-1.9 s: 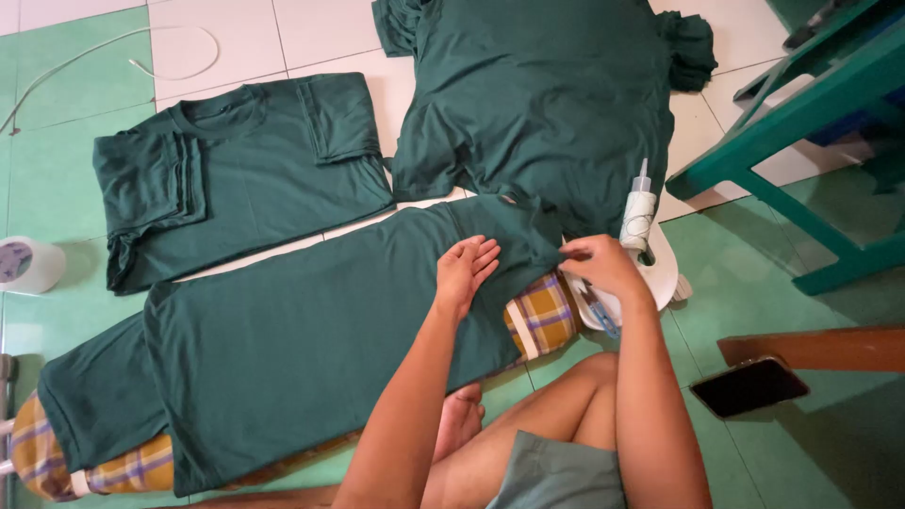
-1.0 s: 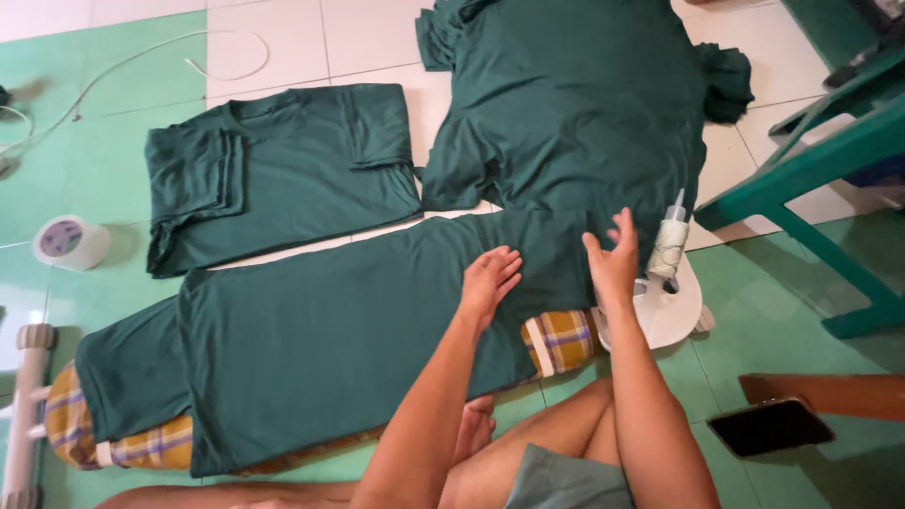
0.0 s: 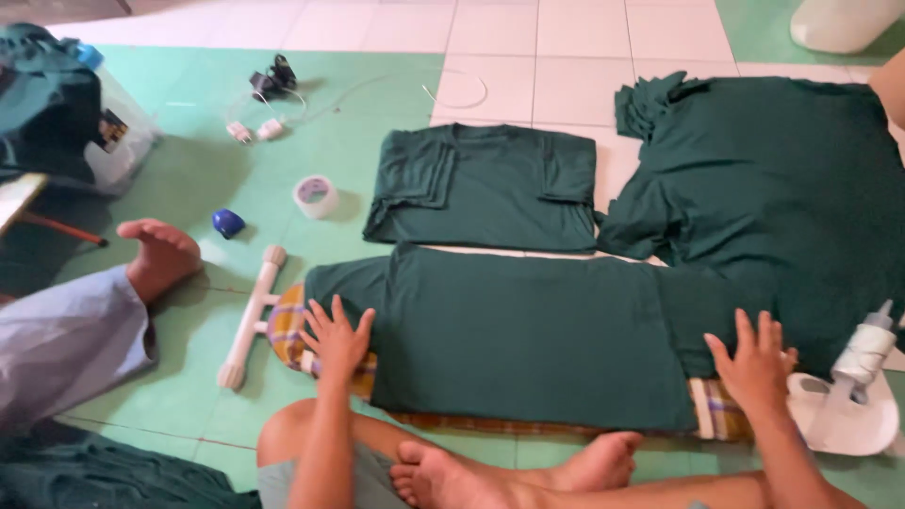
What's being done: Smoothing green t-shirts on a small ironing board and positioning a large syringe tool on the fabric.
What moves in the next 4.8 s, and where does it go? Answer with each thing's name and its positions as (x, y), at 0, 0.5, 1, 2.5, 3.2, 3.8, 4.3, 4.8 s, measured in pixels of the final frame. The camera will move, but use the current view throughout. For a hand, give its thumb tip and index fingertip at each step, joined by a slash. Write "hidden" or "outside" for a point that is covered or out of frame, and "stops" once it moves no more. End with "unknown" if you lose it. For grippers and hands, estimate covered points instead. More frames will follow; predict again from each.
dark green t-shirt: (526, 339) (526, 339) (514, 335) (467, 306) (471, 345) (519, 289) (523, 284) (510, 247)
left hand: (371, 312)/(334, 297) (412, 316)/(382, 289) (558, 381)/(563, 345) (543, 225)/(553, 200) (353, 263)/(350, 251) (272, 216)/(274, 200) (341, 201)/(342, 201) (353, 278)/(361, 269)
right hand: (709, 340)/(740, 310) (665, 372)/(680, 405) (652, 378)/(663, 363) (461, 369)/(478, 375) (560, 407)/(570, 387) (786, 251)/(782, 239) (735, 206)/(753, 208) (735, 276)/(741, 265)

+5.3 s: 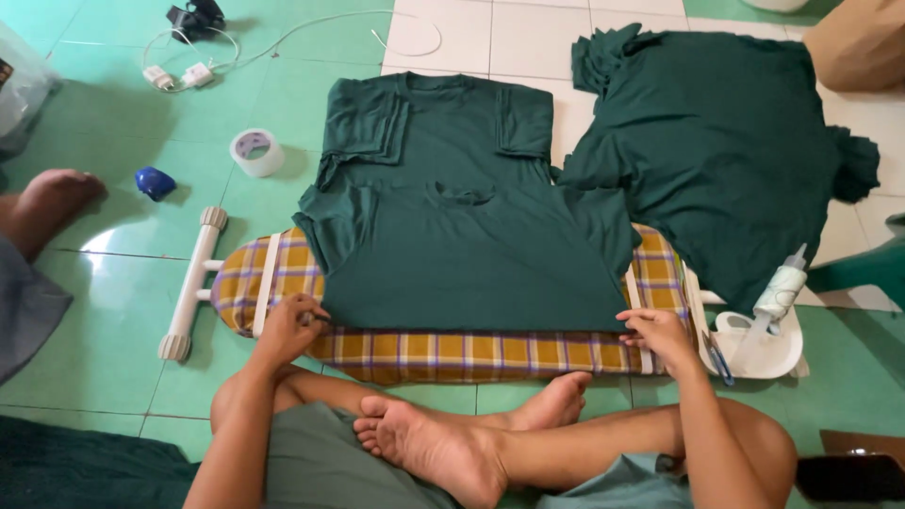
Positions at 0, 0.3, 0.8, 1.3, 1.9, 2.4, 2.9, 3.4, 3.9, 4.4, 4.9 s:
dark green t-shirt: (471, 264) (477, 285) (475, 290) (476, 295) (479, 297) (480, 294) (485, 301) (480, 299) (481, 293) (475, 298) (475, 298)
left hand: (319, 324)/(326, 318) (330, 351)/(334, 349) (326, 364)/(329, 358) (331, 360)/(329, 370) (370, 275)/(338, 237) (342, 256)/(305, 233) (310, 260)/(295, 258) (265, 249)/(264, 265) (231, 252)/(221, 252) (341, 258)/(310, 229) (343, 260)/(313, 233)
right hand: (627, 322)/(621, 314) (631, 351)/(624, 342) (629, 367)/(625, 358) (628, 380)/(624, 378) (595, 236)/(608, 210) (609, 215)/(616, 216) (644, 234)/(655, 231) (648, 219)/(670, 223) (653, 215)/(672, 229) (675, 222)/(686, 221) (627, 233)/(637, 220)

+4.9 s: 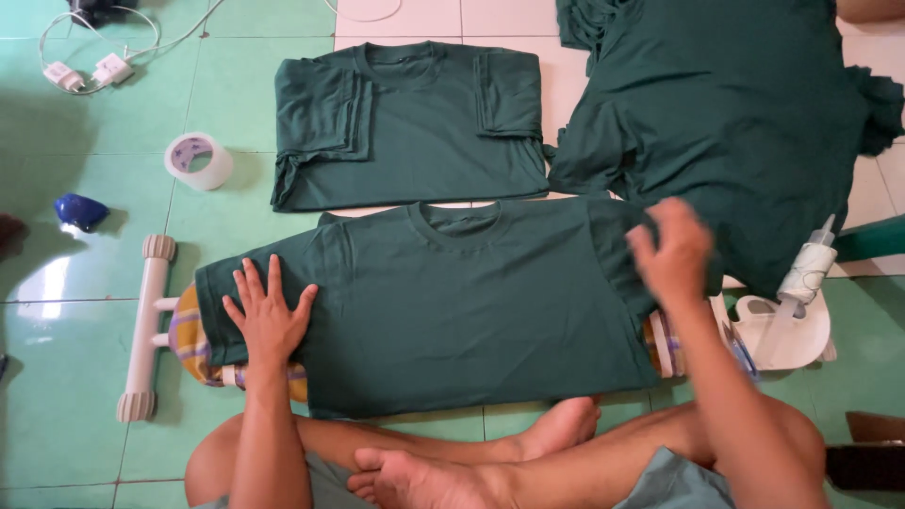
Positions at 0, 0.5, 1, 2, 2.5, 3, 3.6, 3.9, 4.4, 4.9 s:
left hand: (315, 288)/(275, 259) (316, 293)/(284, 263) (302, 286)/(260, 260) (372, 315)/(341, 279) (368, 315)/(340, 280) (354, 309)/(314, 278) (257, 277)/(207, 268) (279, 277)/(231, 252) (335, 277)/(297, 249) (258, 279)/(224, 268)
right hand: (637, 228)/(649, 212) (613, 253)/(636, 221) (589, 301)/(584, 265) (683, 280)/(705, 282) (706, 265)/(725, 263) (661, 276)/(690, 256) (593, 292)/(617, 255) (595, 286)/(614, 253) (597, 289)/(613, 258) (767, 307)/(808, 311)

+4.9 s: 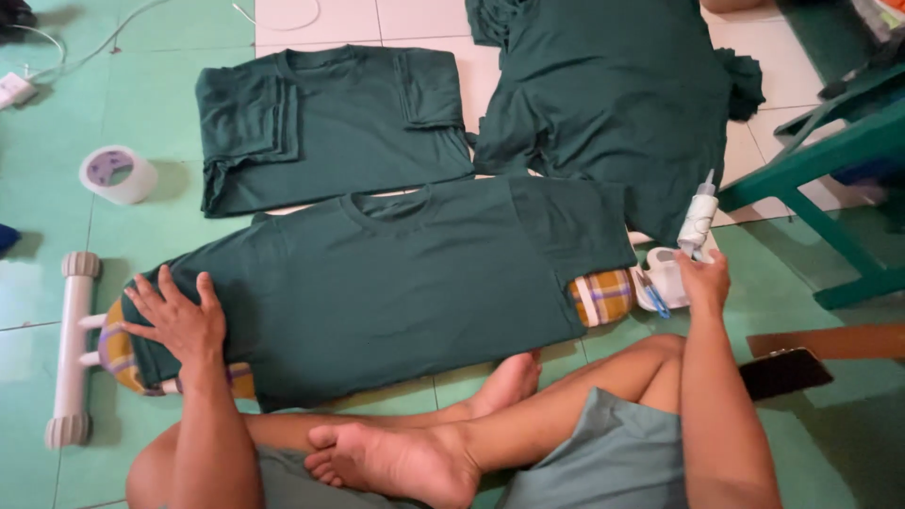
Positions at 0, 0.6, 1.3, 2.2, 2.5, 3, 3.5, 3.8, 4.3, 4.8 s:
large tape-wrapped syringe: (697, 222) (699, 208) (329, 227) (198, 306) (229, 257) (202, 335) (346, 268) (403, 263) (389, 291) (397, 296)
left hand: (202, 275)/(164, 269) (189, 303)/(147, 285) (187, 274)/(165, 262) (146, 281)/(129, 281) (146, 279)/(134, 283) (154, 282)/(126, 286) (160, 268)/(133, 259) (368, 290)/(351, 261) (399, 303)/(390, 285) (386, 292)/(392, 290)
right hand: (678, 251)/(711, 251) (682, 246)/(705, 221) (370, 264)/(366, 225) (262, 357)/(254, 341) (292, 306)/(283, 278) (288, 347)/(268, 333) (406, 315)/(400, 291) (431, 303)/(432, 280) (408, 321)/(406, 285) (409, 311)/(408, 293)

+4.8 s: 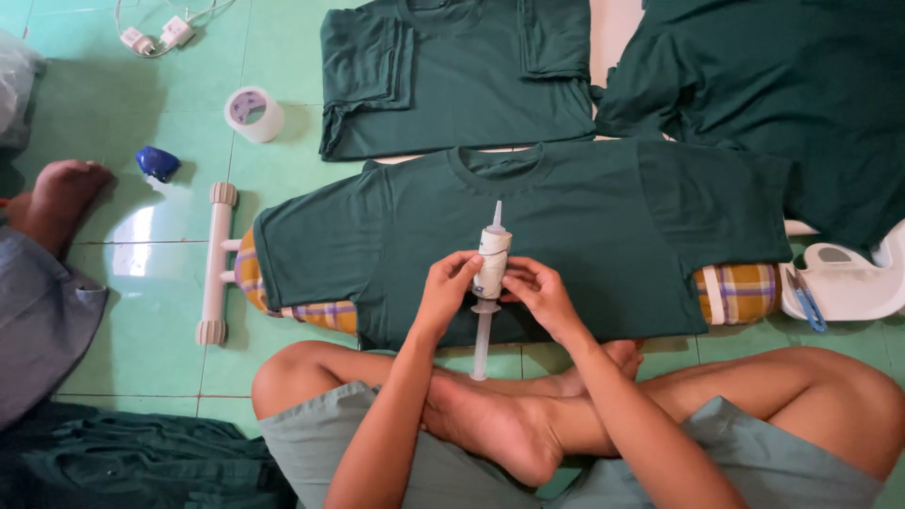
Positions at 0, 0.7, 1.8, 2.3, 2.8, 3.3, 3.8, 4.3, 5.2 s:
large tape-wrapped syringe: (491, 263) (493, 281) (499, 281) (501, 283) (500, 280) (508, 287) stops
left hand: (481, 257)/(486, 256) (483, 259)/(499, 253) (497, 271)/(505, 253) (500, 274)/(506, 251) (500, 271)/(509, 252) (506, 274)/(516, 255) (515, 278)/(528, 254) (518, 277)/(531, 253) (522, 281)/(527, 256)
right hand: (501, 279)/(502, 260) (506, 280)/(517, 249) (518, 280)/(519, 250) (520, 281)/(518, 256) (516, 281)/(517, 254) (530, 263)/(529, 255) (534, 268)/(535, 262) stops

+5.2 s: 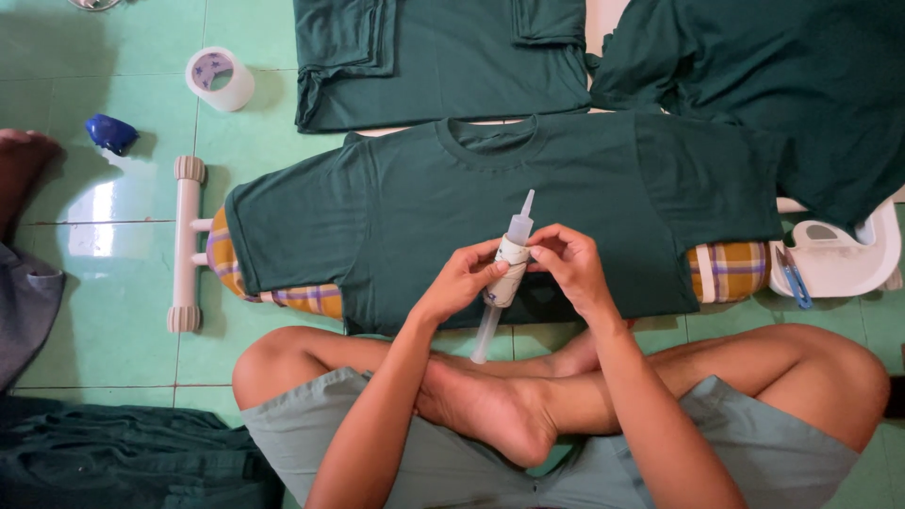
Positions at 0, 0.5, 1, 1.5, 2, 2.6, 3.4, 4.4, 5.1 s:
large tape-wrapped syringe: (506, 271) (502, 269) (505, 271) (505, 271) (489, 263) (499, 272) stops
left hand: (515, 262)/(520, 235) (492, 253)/(506, 234) (505, 263)/(518, 238) (505, 261)/(518, 239) (482, 239)/(486, 224) (507, 248)/(515, 230) (517, 273)/(511, 238) (527, 286)/(512, 238) (526, 283)/(507, 236)
right hand: (528, 249)/(527, 241) (525, 242)/(521, 236) (526, 249)/(523, 243) (527, 244)/(523, 244) (519, 243)/(511, 252) (519, 245)/(519, 237) (538, 234)/(537, 224) (536, 241)/(531, 242) (535, 251)/(531, 255)

